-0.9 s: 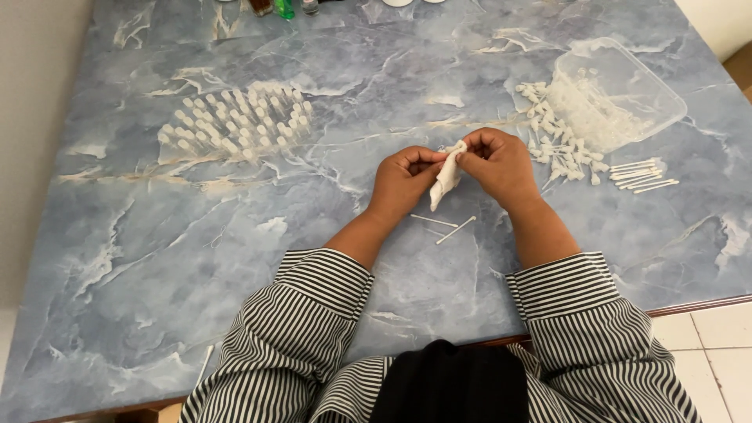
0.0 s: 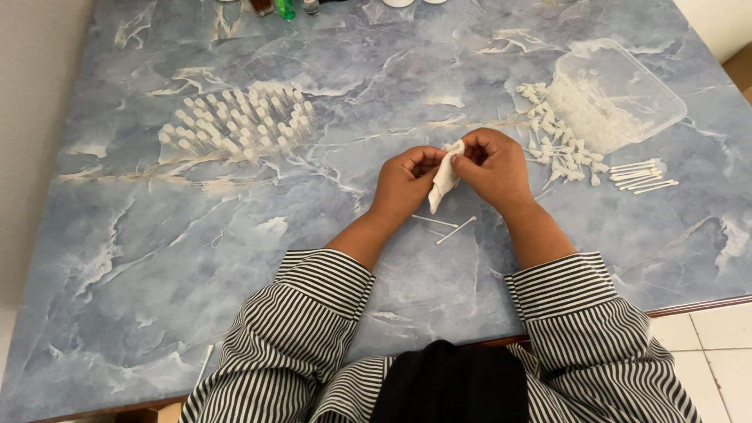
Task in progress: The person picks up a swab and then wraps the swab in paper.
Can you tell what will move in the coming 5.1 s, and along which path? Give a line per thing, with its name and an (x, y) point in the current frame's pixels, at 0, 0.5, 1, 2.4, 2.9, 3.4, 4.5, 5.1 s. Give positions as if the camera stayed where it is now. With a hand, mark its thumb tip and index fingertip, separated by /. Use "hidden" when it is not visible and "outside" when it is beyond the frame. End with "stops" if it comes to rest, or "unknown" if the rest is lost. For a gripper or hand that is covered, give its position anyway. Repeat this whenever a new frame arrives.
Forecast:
white cloth wipe: (445, 176) (479, 160) (463, 175) (454, 166) stops
small clear vial: hidden hidden hidden hidden (427, 166) (426, 165) (433, 142) (436, 148)
left hand: (447, 167)/(449, 154) (442, 162)/(446, 147) (442, 159)/(442, 147) (433, 169)/(435, 150) (439, 177)/(439, 157) (437, 174)/(437, 154) (433, 152)/(427, 127) (434, 148)/(434, 138)
right hand: (455, 159)/(459, 154) (500, 142)/(501, 138) (453, 164)/(455, 142) (447, 150)/(452, 145) (442, 160)/(444, 153) (437, 162)/(438, 153) (453, 139)/(454, 128) (432, 161)/(449, 119)

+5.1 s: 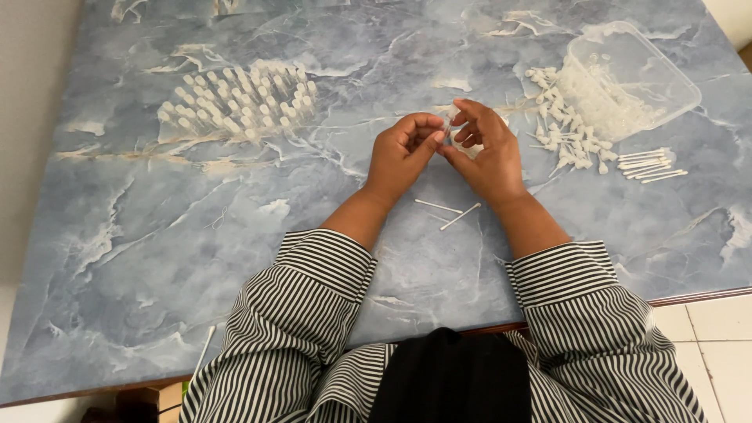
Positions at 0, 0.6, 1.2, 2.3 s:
small white swab applicator cap: (448, 127) (436, 132) (282, 129) (202, 131)
small clear vial: (444, 133) (433, 137) (284, 138) (207, 143)
left hand: (442, 132)/(442, 122) (437, 136)/(432, 119) (283, 140)/(273, 125) (203, 150)/(198, 133)
right hand: (439, 146)/(458, 102) (435, 150)/(442, 110) (300, 153)/(286, 108) (222, 169)/(203, 138)

